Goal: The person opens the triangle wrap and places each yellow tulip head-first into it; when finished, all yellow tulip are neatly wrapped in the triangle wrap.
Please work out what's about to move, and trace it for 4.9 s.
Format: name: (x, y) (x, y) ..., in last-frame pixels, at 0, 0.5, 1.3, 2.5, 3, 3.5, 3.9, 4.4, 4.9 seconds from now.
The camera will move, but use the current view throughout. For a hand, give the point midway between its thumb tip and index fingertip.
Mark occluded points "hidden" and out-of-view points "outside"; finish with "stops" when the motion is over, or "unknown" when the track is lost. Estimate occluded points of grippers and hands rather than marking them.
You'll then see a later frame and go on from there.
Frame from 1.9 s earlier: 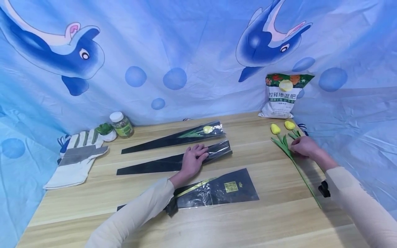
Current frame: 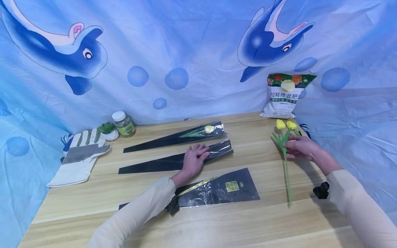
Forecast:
yellow tulip with green stem: (284, 150) (282, 135) (282, 121) (264, 128) (261, 130) (258, 133) (252, 136) (249, 139) (240, 143)
right hand: (281, 143) (284, 128) (286, 115) (270, 120) (269, 124) (268, 128) (264, 130) (262, 132) (254, 135)

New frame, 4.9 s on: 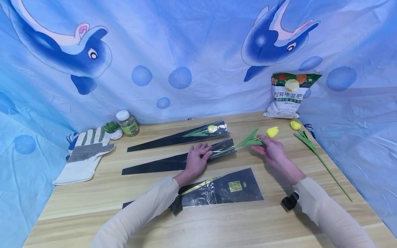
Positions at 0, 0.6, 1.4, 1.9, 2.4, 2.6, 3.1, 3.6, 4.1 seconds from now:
yellow tulip with green stem: (244, 143) (240, 142) (236, 144) (235, 144) (234, 144) (233, 144) (229, 145) (227, 147) (225, 147)
right hand: (258, 135) (253, 137) (247, 137) (252, 135) (256, 133) (256, 134) (251, 136) stops

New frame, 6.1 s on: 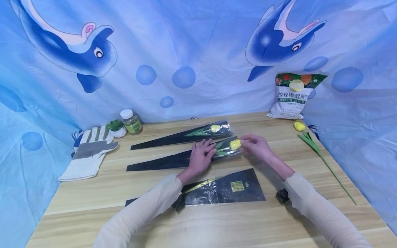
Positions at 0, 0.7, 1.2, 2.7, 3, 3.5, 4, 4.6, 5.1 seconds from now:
yellow tulip with green stem: (219, 148) (222, 151) (223, 151) (206, 150) stops
black and clear triangular flower wrap with gold label: (207, 192) (207, 192) (207, 192) (207, 192) (207, 192) (199, 189) (200, 186) stops
left hand: (213, 147) (218, 148) (219, 148) (216, 157) (220, 167) (229, 180) stops
right hand: (239, 140) (235, 144) (233, 145) (256, 144) (259, 153) (259, 159) (258, 161) (259, 163) (256, 168)

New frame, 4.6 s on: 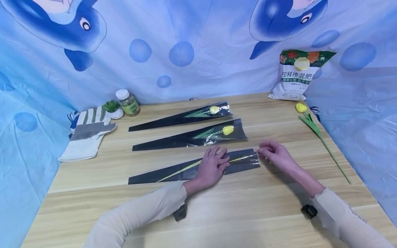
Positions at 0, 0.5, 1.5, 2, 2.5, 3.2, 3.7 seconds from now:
right hand: (258, 148) (254, 153) (262, 144) (251, 144) (249, 144) (249, 143) (251, 140)

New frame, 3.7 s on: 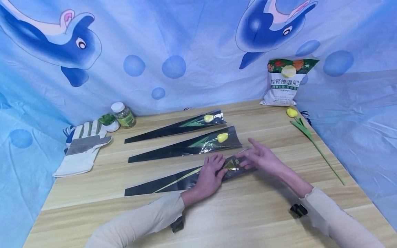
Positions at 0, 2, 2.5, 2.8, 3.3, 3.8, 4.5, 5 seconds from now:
yellow tulip with green stem: (309, 136) (309, 136) (305, 137) (303, 138) (298, 139) (292, 125) (300, 120) (298, 125)
right hand: (244, 145) (314, 130) unknown

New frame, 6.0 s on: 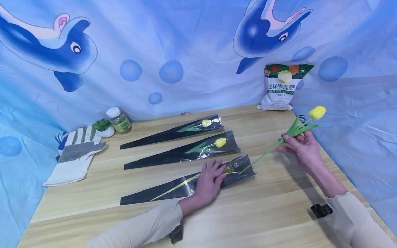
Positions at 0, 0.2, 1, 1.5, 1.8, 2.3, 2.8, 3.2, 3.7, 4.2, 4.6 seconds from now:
yellow tulip with green stem: (283, 141) (282, 141) (278, 148) (278, 150) (276, 150) (274, 152) (273, 152) (268, 154) (263, 157) (256, 158) (253, 160)
right hand: (288, 133) (288, 132) (292, 135) (297, 136) (295, 138) (294, 141) (292, 142) (286, 145) (279, 149) (272, 151) (268, 154)

